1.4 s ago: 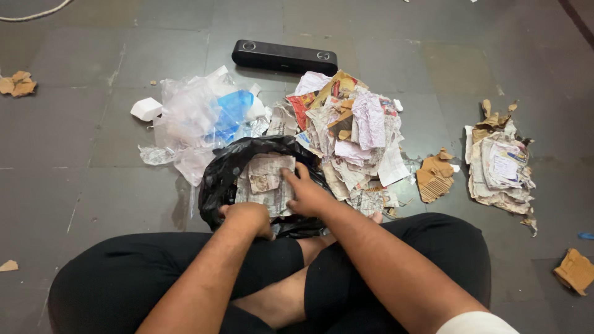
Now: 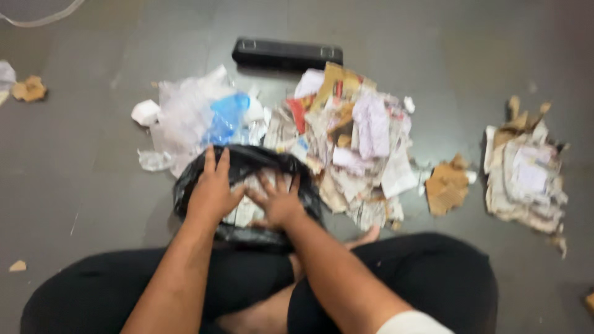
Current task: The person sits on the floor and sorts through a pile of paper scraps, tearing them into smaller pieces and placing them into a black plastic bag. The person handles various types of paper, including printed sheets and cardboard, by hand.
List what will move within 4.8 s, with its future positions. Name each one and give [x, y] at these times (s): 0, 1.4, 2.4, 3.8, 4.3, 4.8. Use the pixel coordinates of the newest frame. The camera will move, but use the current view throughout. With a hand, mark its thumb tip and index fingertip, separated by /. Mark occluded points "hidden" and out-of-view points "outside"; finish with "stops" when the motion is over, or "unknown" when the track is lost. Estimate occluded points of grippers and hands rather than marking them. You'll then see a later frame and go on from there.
black plastic bag: [247, 197] [269, 202] [255, 198] stops
newspaper scrap with blue patch: hidden hidden [254, 241] [263, 221] [254, 235] [254, 235]
long crumpled lilac paper with newspaper backing: [371, 125] [371, 125] [371, 125] [371, 125] [371, 125] [387, 121]
left hand: [246, 187]/[225, 146] [254, 184]/[246, 168] [268, 222]/[271, 186] [268, 215]/[256, 186] [262, 206]/[257, 192] [275, 188]/[273, 178]
right hand: [249, 227]/[246, 188] [323, 184]/[320, 168] [303, 203]/[297, 190] [357, 175]/[358, 162] [382, 156]/[381, 146] [396, 132]/[395, 130]

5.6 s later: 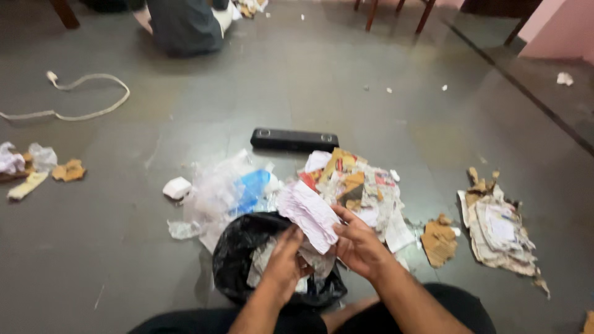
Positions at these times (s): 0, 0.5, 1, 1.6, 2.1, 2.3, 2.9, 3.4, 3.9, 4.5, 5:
long crumpled lilac paper with newspaper backing: [310, 216] [316, 235] [335, 218] [309, 240] [305, 234] [304, 233] [278, 257] [275, 256] hidden hidden hidden
cardboard scrap with dark tape: [352, 190] [352, 190] [352, 190] [352, 190] [352, 190] [352, 190] [352, 190] [353, 190] [309, 201] [306, 220] [328, 215]
left hand: [301, 232]/[304, 223] [298, 252]/[299, 220] [297, 249]/[280, 204] [313, 255]/[291, 211] [303, 251]/[292, 203] [302, 254]/[310, 224] [270, 268]/[282, 248] [277, 268]/[275, 255] [293, 220]/[297, 220] [305, 232]/[299, 214] [309, 264]/[309, 217]
right hand: [336, 228]/[328, 208] [325, 232]/[318, 227] [342, 216]/[342, 200] [317, 250]/[309, 222] [310, 250]/[301, 222] [314, 252]/[305, 221] [358, 215]/[354, 201] [355, 214]/[350, 201] [328, 218]/[327, 214] [314, 243]/[302, 213] [316, 245]/[306, 205]

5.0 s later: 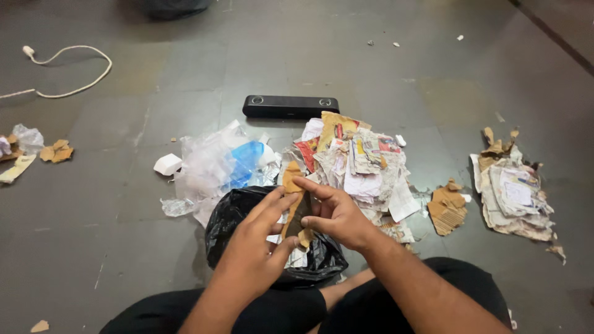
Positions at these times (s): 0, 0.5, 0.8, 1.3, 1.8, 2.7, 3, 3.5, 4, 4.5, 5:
cardboard scrap with dark tape: [296, 206] [279, 206] [267, 210] [260, 233] [258, 237] hidden hidden hidden hidden hidden hidden
newspaper scrap with yellow and pink print: [366, 154] [366, 154] [366, 154] [366, 154] [358, 153] [277, 189] [279, 201] [284, 211] [266, 230] [264, 230] [265, 238]
left hand: [296, 243]/[294, 193] [266, 223]/[266, 197] [256, 219]/[258, 197] [253, 245]/[255, 218] [263, 225]/[257, 213] [280, 208]/[280, 200] [281, 210]/[280, 198] [290, 227]/[286, 198] [266, 240]/[262, 207] [259, 235]/[255, 221] [270, 216]/[261, 222]
right hand: [304, 221]/[293, 178] [289, 229]/[281, 185] [347, 159]/[351, 138] [373, 171]/[372, 162] [374, 170]/[371, 163] [309, 194]/[313, 187] [299, 218]/[290, 199] [298, 224]/[284, 188] [310, 207]/[305, 175] [361, 172]/[365, 160] [361, 177]/[364, 166]

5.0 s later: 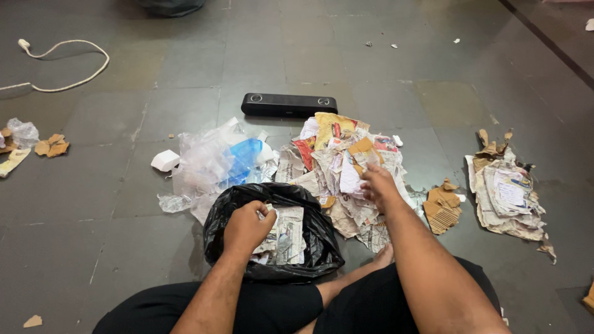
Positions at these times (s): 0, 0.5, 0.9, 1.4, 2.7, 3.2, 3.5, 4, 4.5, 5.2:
small newspaper scrap: [368, 161] [378, 146] [293, 182] [286, 199] [269, 222] hidden hidden hidden hidden hidden
lilac paper scrap: [352, 177] [352, 177] [352, 177] [352, 177] [368, 173] [372, 153] [340, 166] [294, 215] [262, 210] [259, 237]
left hand: [274, 212]/[265, 217] [275, 208]/[268, 213] [278, 199]/[273, 186] [278, 208]/[279, 189] [266, 223]/[257, 212] [276, 212]/[271, 208] [291, 211]/[286, 200] [295, 216]/[292, 202] [255, 203]/[248, 196] [256, 212]/[248, 217]
right hand: [364, 175]/[367, 164] [369, 158]/[370, 150] [306, 193]/[305, 182] [305, 201]/[300, 188] [342, 199]/[353, 182] [385, 151]/[392, 143] [355, 166]/[358, 147] [303, 209]/[298, 176] [353, 165]/[352, 147] [362, 182]/[357, 170]

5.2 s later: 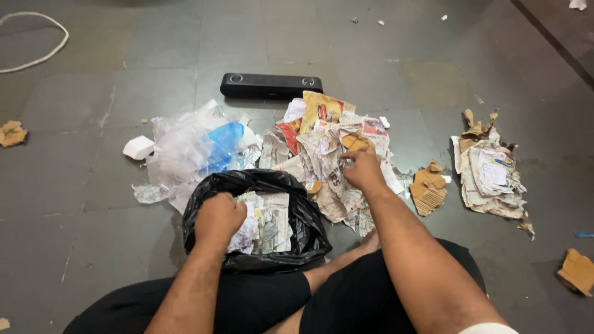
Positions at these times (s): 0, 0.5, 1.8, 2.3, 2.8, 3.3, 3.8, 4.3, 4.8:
lilac paper scrap: [243, 229] [195, 235] stops
square brown cardboard scrap: [355, 144] [357, 151] [254, 208] [238, 222] hidden hidden hidden hidden hidden
crumpled newspaper piece with red patch: [373, 135] [373, 135] [373, 135] [366, 150] [361, 136] [276, 205] [257, 201] [263, 197] [268, 195]
left hand: [240, 204]/[232, 209] [237, 192]/[230, 206] [253, 211]/[247, 197] [230, 217]/[214, 212] [267, 201]/[260, 202] [263, 195]/[257, 170] [267, 200]/[255, 171] [274, 218]/[260, 172] [263, 199]/[257, 189]
right hand: [349, 170]/[344, 158] [363, 158]/[361, 153] [304, 183]/[301, 168] [371, 158]/[374, 153] [369, 135]/[375, 125] [301, 192]/[292, 159] [298, 200]/[284, 172] [296, 204]/[287, 171] [297, 192]/[294, 185]

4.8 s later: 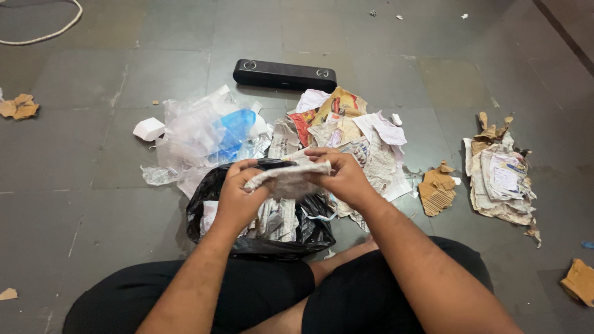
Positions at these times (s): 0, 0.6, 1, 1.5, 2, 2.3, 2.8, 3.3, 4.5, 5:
crumpled newspaper piece with red patch: [289, 178] [276, 207] [281, 201] [274, 219] stops
wrinkled pale lilac paper with newspaper backing: [386, 130] [386, 130] [386, 130] [371, 129] [323, 151] [293, 168] [291, 169] [289, 173] [247, 184] [252, 184]
left hand: [273, 184]/[267, 174] [259, 193]/[241, 167] [284, 237]/[281, 215] [291, 202]/[287, 195] [293, 192]/[273, 158] [286, 185]/[272, 149] [283, 189]/[277, 153] [277, 180]/[270, 166] [255, 205]/[249, 196] [271, 186]/[260, 190]
right hand: [308, 179]/[305, 172] [308, 198]/[314, 183] [355, 160]/[361, 148] [357, 159]/[371, 157] [344, 148]/[348, 136] [311, 177]/[303, 144] [309, 186]/[301, 145] [307, 178]/[303, 169] [337, 166]/[336, 148] [344, 178]/[342, 161]

